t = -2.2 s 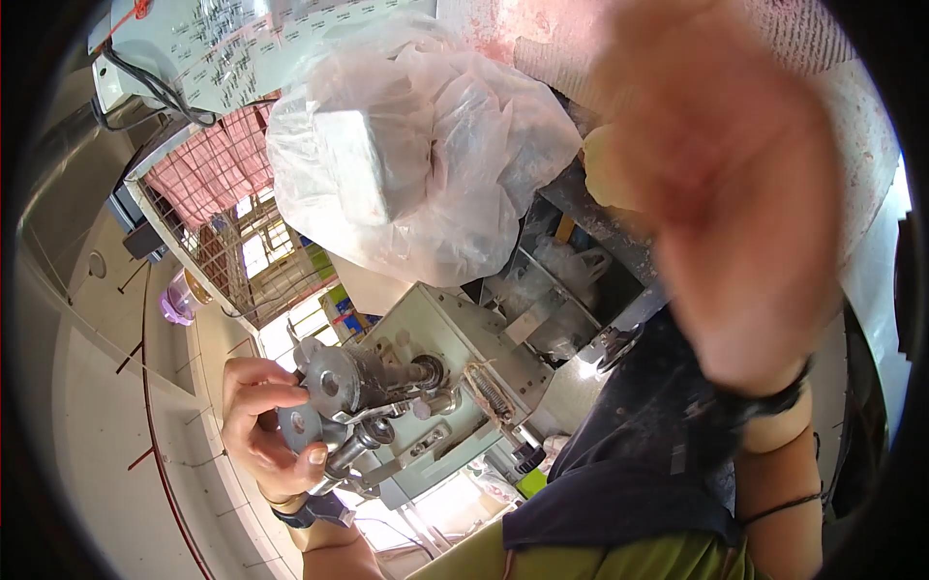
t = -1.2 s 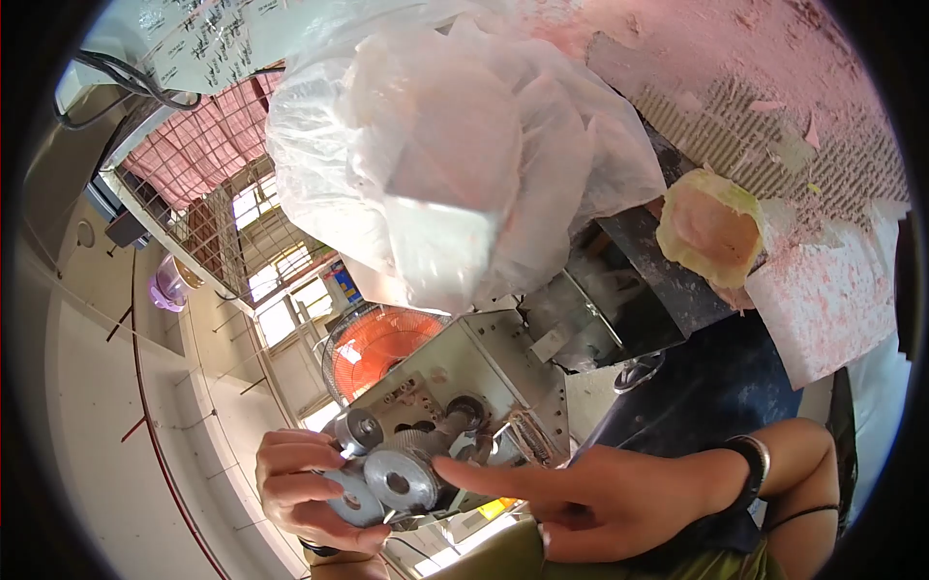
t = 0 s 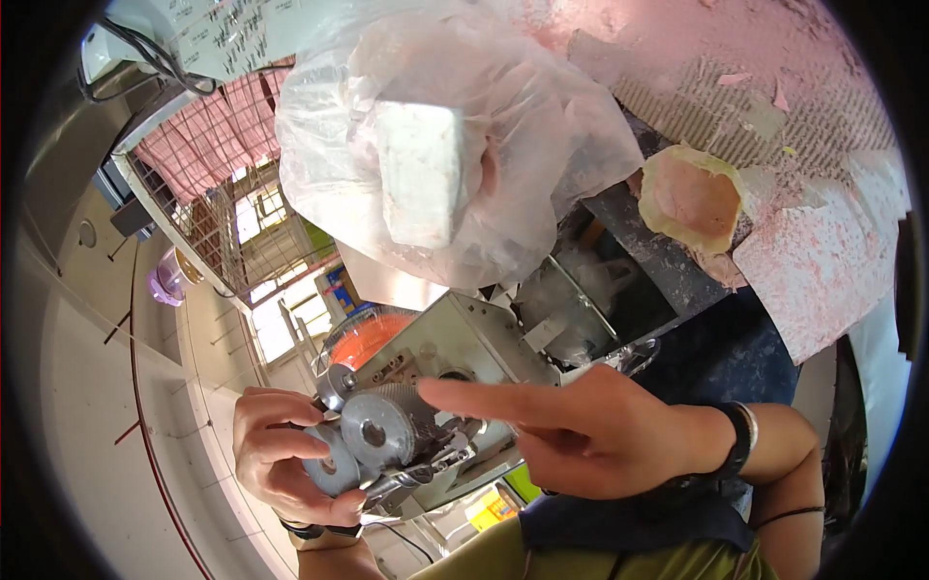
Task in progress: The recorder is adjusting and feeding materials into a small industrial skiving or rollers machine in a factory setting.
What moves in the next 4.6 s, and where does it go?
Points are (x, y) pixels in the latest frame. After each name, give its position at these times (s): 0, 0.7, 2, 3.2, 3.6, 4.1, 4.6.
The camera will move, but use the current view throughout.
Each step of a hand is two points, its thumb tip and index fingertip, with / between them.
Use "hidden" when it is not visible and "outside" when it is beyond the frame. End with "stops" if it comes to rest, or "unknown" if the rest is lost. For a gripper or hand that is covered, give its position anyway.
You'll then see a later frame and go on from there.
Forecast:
smooth grey metal roller wheel: (330, 461) (315, 450) (312, 453) (315, 457) (311, 454) (303, 454) (309, 460)
knurled metal roller: (385, 426) (364, 407) (359, 411) (376, 424) stops
left hand: (393, 501)/(317, 443) (387, 487)/(292, 409) (365, 498)/(286, 402) (374, 512)/(291, 409) (360, 495)/(283, 404) (352, 493)/(279, 404) (376, 510)/(291, 410)
right hand: (533, 461)/(428, 377) (496, 436)/(413, 386) (480, 418)/(443, 369) (453, 457)/(377, 340) (507, 440)/(447, 356) (489, 424)/(455, 384) (480, 420)/(432, 395)

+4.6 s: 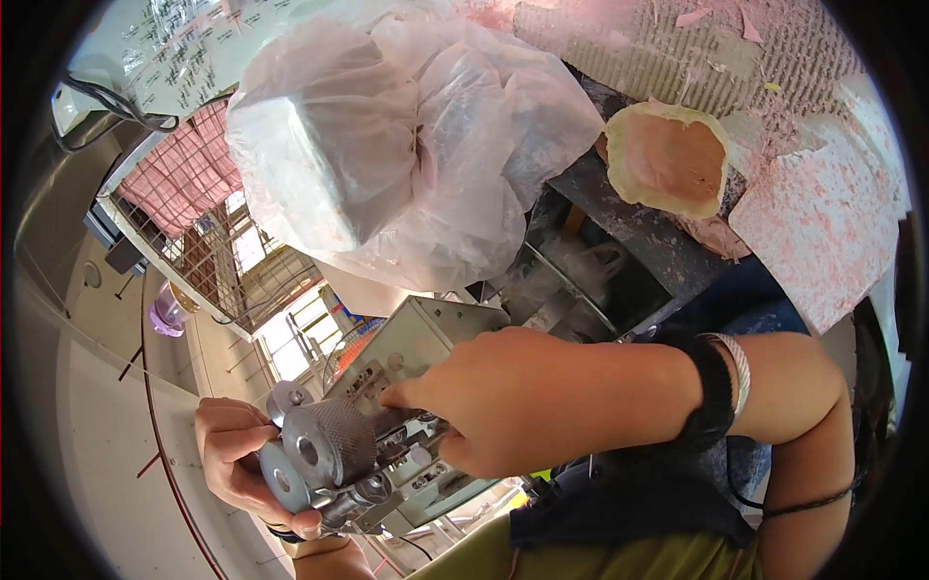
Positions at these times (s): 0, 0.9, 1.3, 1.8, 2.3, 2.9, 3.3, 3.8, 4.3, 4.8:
knurled metal roller: (327, 442) (332, 442) (319, 432) (308, 425) (334, 444) stops
left hand: (351, 527)/(265, 429) (356, 530)/(266, 430) (336, 515)/(257, 421) (315, 519)/(253, 419) (325, 520)/(251, 420) (364, 532)/(270, 432) (371, 518)/(260, 453) (349, 516)/(277, 441) (346, 524)/(261, 426) (326, 512)/(243, 413)
right hand: (451, 431)/(402, 406) (447, 492)/(368, 396) (497, 515)/(418, 416) (467, 504)/(397, 418) (470, 461)/(410, 393) (467, 494)/(418, 404) (464, 494)/(446, 400) (465, 477)/(419, 374) (460, 494)/(430, 393) (443, 446)/(396, 390)

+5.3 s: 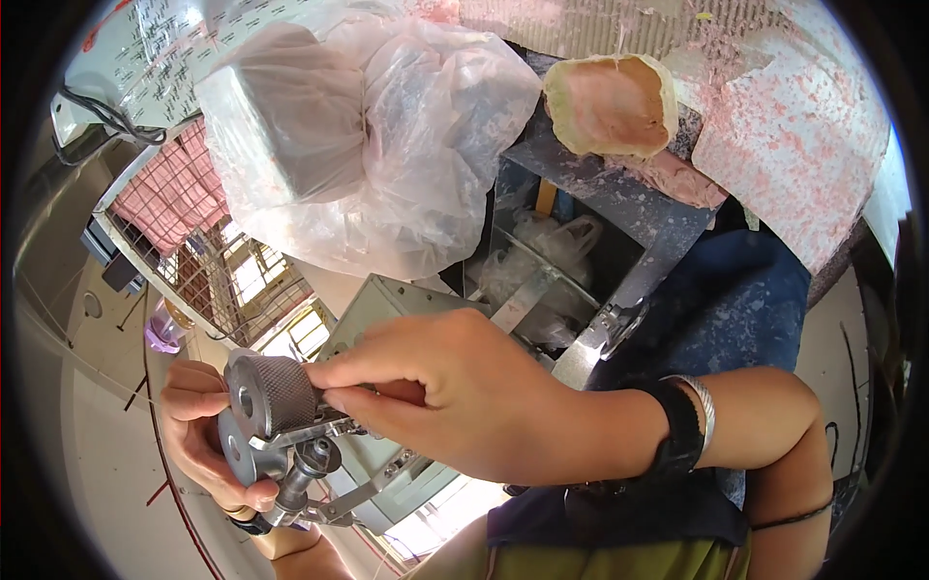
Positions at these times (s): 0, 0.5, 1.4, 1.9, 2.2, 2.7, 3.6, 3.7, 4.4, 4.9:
smooth grey metal roller wheel: (237, 447) (236, 449) (231, 460) (230, 464) (231, 463) (232, 464) (230, 471) (231, 471) (235, 471) (239, 467)
knurled metal roller: (270, 396) (269, 400) (261, 421) (262, 426) (264, 427) (264, 429) (235, 401) (234, 398) (241, 398) (245, 394)
left hand: (285, 500)/(214, 395) (290, 503)/(213, 398) (289, 511)/(209, 409) (296, 516)/(211, 418) (301, 519)/(212, 410) (302, 522)/(217, 413) (259, 506)/(187, 399) (261, 507)/(188, 400) (259, 505)/(189, 400) (268, 501)/(197, 397)
right hand: (342, 396)/(330, 379) (330, 382)/(336, 363) (326, 269)/(346, 252) (329, 380)/(339, 369) (330, 392)/(339, 370) (327, 388)/(331, 367) (327, 360)/(337, 364) (331, 361)/(341, 366) (334, 369)/(356, 379) (349, 396)/(350, 397)

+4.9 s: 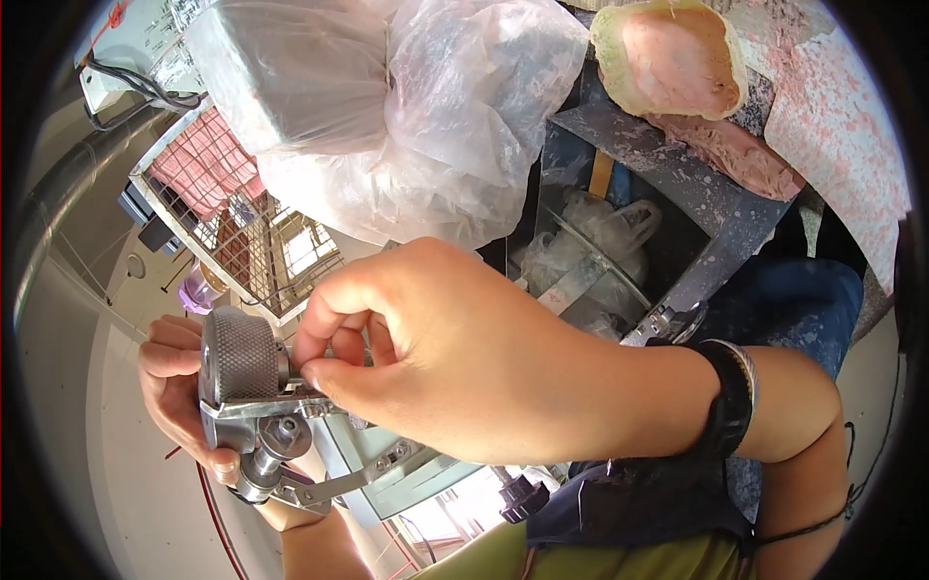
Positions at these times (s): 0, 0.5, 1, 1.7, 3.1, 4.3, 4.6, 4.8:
knurled metal roller: (239, 358) (241, 365) (241, 368) (246, 372) stops
left hand: (248, 471)/(195, 356) (255, 480)/(196, 360) (258, 481)/(194, 364) (262, 485)/(200, 370) (273, 492)/(206, 375) (261, 493)/(202, 382) (260, 493)/(200, 379) (265, 485)/(195, 381)
right hand: (332, 374)/(338, 376) (329, 362)/(334, 397) (316, 379)/(321, 406) (326, 362)/(328, 409) (312, 360)/(320, 349) (306, 360)/(316, 337) (311, 375)/(321, 351) (305, 385)/(315, 351)

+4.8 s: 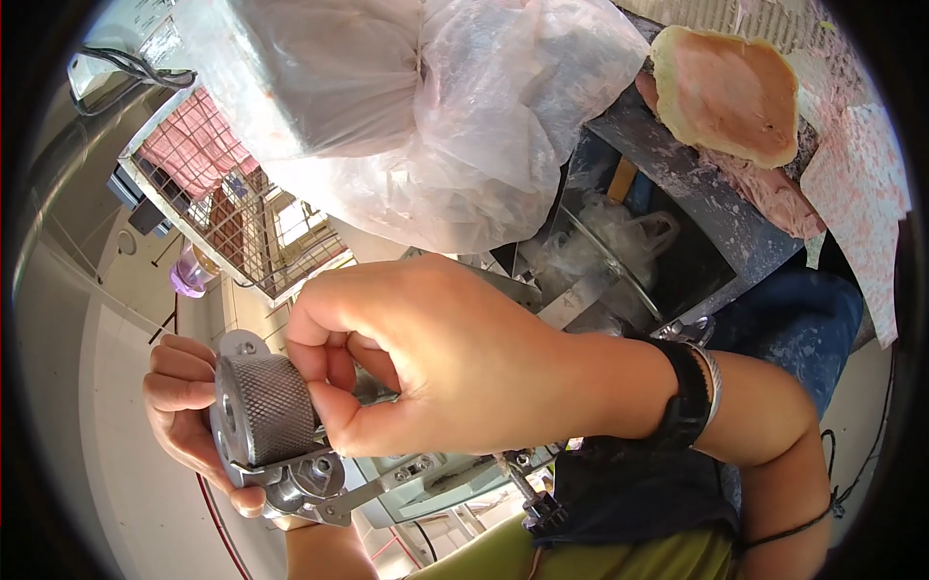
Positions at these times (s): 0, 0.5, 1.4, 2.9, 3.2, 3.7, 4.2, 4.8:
smooth grey metal roller wheel: (228, 457) (226, 458) (224, 457) (258, 430) (261, 424) (270, 408) (274, 404) (283, 402)
knurled metal roller: (267, 409) (264, 411) (262, 410) (305, 377) (301, 370) (294, 369) (276, 371) (275, 385)
left hand: (279, 496)/(198, 393) (285, 509)/(203, 391) (278, 510)/(201, 395) (314, 482)/(225, 400) (326, 464)/(219, 399) (320, 452)/(244, 394) (321, 444)/(247, 389) (334, 437)/(247, 385)
right hand: (333, 418)/(342, 381) (336, 410)/(330, 374) (329, 383)/(349, 401) (408, 448)/(324, 330) (394, 437)/(305, 303) (363, 419)/(285, 319) (297, 387)/(285, 335) (353, 437)/(286, 404)

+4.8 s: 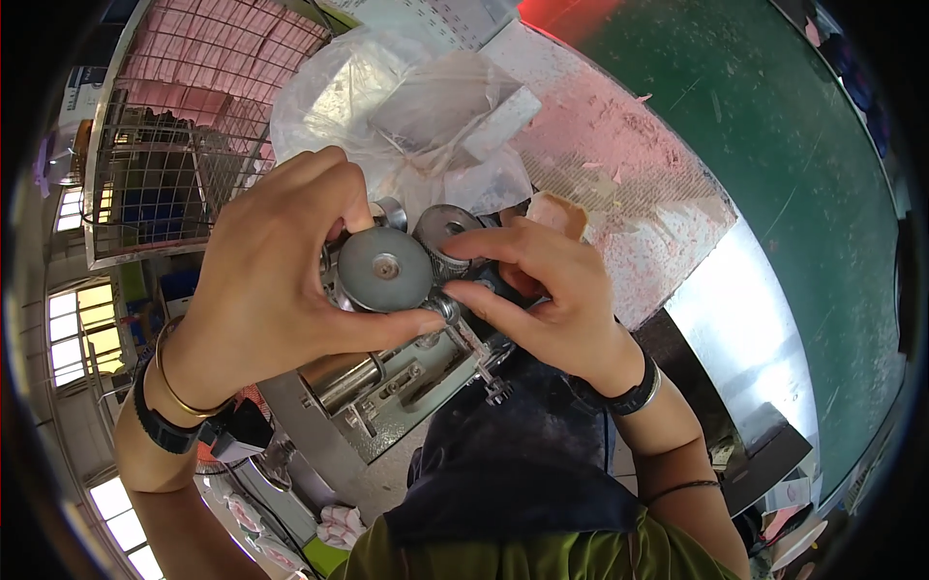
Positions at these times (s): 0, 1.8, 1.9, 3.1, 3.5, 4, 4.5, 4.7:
left hand: (400, 315)/(349, 244) (394, 352)/(371, 236) (391, 354)/(378, 233) (399, 322)/(342, 240) (384, 350)/(393, 237) (391, 345)/(389, 237) stops
right hand: (458, 290)/(452, 249) (457, 298)/(457, 254) (454, 296)/(456, 254) (477, 301)/(488, 250) (455, 296)/(469, 245) (461, 241)/(471, 222) (446, 289)/(463, 240) (447, 283)/(461, 245)

